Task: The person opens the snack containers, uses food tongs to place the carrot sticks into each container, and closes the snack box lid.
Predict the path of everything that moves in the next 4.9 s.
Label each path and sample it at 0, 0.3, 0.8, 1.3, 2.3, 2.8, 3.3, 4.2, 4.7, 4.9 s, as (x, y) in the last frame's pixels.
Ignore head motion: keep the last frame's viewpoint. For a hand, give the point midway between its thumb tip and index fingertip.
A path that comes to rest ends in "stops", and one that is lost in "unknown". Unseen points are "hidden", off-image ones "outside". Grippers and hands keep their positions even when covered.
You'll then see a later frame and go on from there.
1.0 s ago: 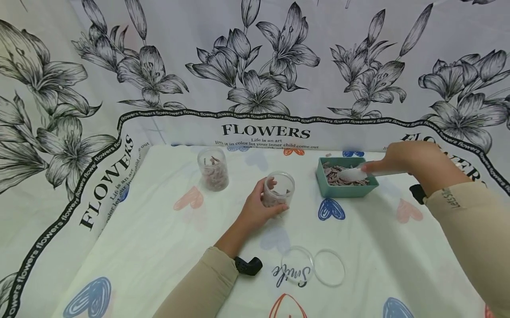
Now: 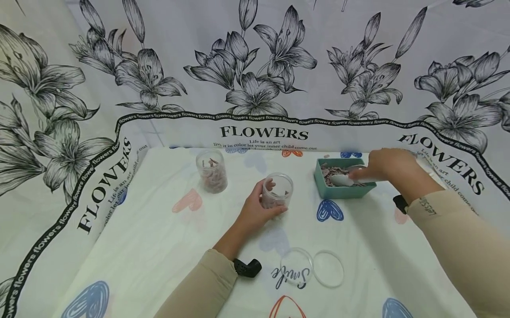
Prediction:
white-tipped food tongs: (357, 177) (359, 176) (360, 177) (376, 164) (373, 159) (327, 169) (308, 182) (361, 178) (355, 176) (361, 172)
right hand: (360, 172) (365, 172) (363, 171) (380, 160) (378, 155) (333, 169) (314, 183) (368, 175) (359, 170) (365, 171)

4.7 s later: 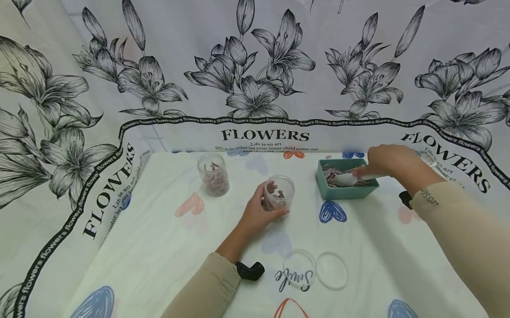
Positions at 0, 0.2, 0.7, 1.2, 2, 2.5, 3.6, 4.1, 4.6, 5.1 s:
white-tipped food tongs: (356, 177) (362, 172) (370, 167) (364, 158) (309, 180) (321, 166) (352, 175) (365, 173) (367, 159) (315, 172)
right hand: (360, 170) (366, 171) (374, 163) (366, 158) (311, 180) (329, 166) (353, 171) (366, 168) (366, 158) (320, 171)

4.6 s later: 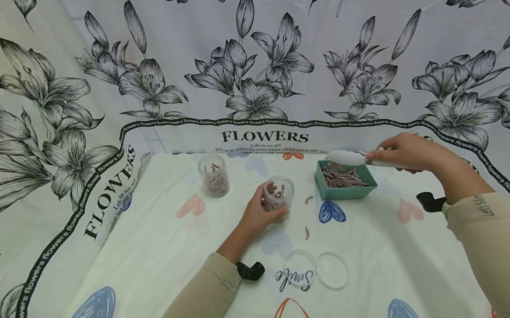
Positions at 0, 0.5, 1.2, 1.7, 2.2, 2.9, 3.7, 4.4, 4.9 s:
white-tipped food tongs: (365, 159) (315, 172) (313, 176) (352, 169) (354, 178) (358, 177) (375, 159) (316, 169) (307, 181)
right hand: (365, 158) (319, 171) (321, 177) (360, 167) (361, 172) (362, 174) (380, 155) (321, 166) (312, 182)

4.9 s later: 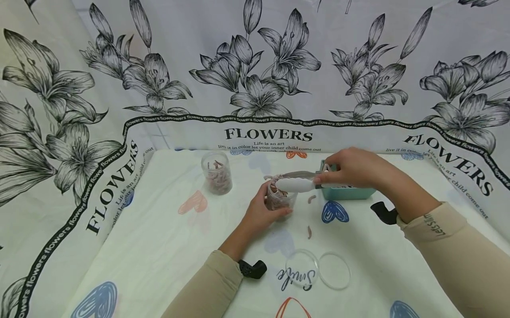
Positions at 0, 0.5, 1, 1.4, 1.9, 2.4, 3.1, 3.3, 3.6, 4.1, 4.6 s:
white-tipped food tongs: (313, 181) (314, 180) (354, 191) (387, 231) (393, 237) (392, 236) (413, 243) stops
clear round lid: (334, 271) (334, 271) (334, 271) (334, 271) (334, 271) (334, 271) (334, 271) (332, 269) (338, 252) (314, 192) (304, 198)
left hand: (278, 194) (279, 194) (279, 195) (279, 195) (280, 195) (281, 194) (281, 195) (282, 195) (281, 195) (280, 195) (290, 203)
right hand: (318, 182) (322, 182) (353, 191) (382, 228) (388, 238) (396, 232) (330, 270) (324, 271) (325, 253) (314, 200) (300, 203)

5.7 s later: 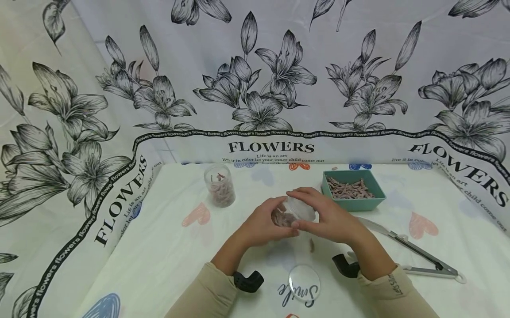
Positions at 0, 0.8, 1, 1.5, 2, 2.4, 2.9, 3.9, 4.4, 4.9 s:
clear plastic snack jar: (285, 215) (289, 217) (287, 229) (288, 235) (294, 233) (294, 226) (288, 213) (288, 181) stops
clear round lid: (300, 210) (305, 208) (304, 209) (303, 212) (302, 214) (299, 212) (291, 206) (290, 166) stops
clear round lid: (304, 284) (304, 284) (304, 284) (304, 284) (304, 284) (304, 284) (304, 284) (302, 283) (297, 284) (306, 258)
left hand: (290, 215) (297, 218) (295, 220) (296, 224) (302, 228) (298, 223) (288, 214) (277, 179) (226, 166) (216, 179)
right hand: (286, 209) (288, 205) (288, 206) (286, 208) (289, 209) (288, 206) (279, 204) (288, 299) (286, 296) (296, 263)

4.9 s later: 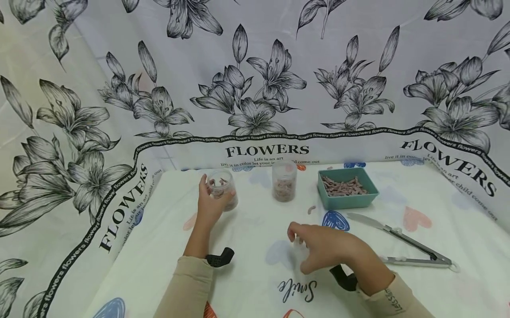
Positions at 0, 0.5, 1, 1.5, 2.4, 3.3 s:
clear plastic snack jar: (222, 190) (267, 215) (287, 223) (282, 226) (278, 226) (274, 223)
clear round lid: (301, 253) (302, 221) (302, 216) (297, 225) (292, 225) (285, 222)
left hand: (214, 183) (266, 211) (287, 224) (289, 229) (284, 228) (284, 226)
right hand: (293, 259) (299, 227) (297, 223) (285, 226) (277, 228) (275, 218)

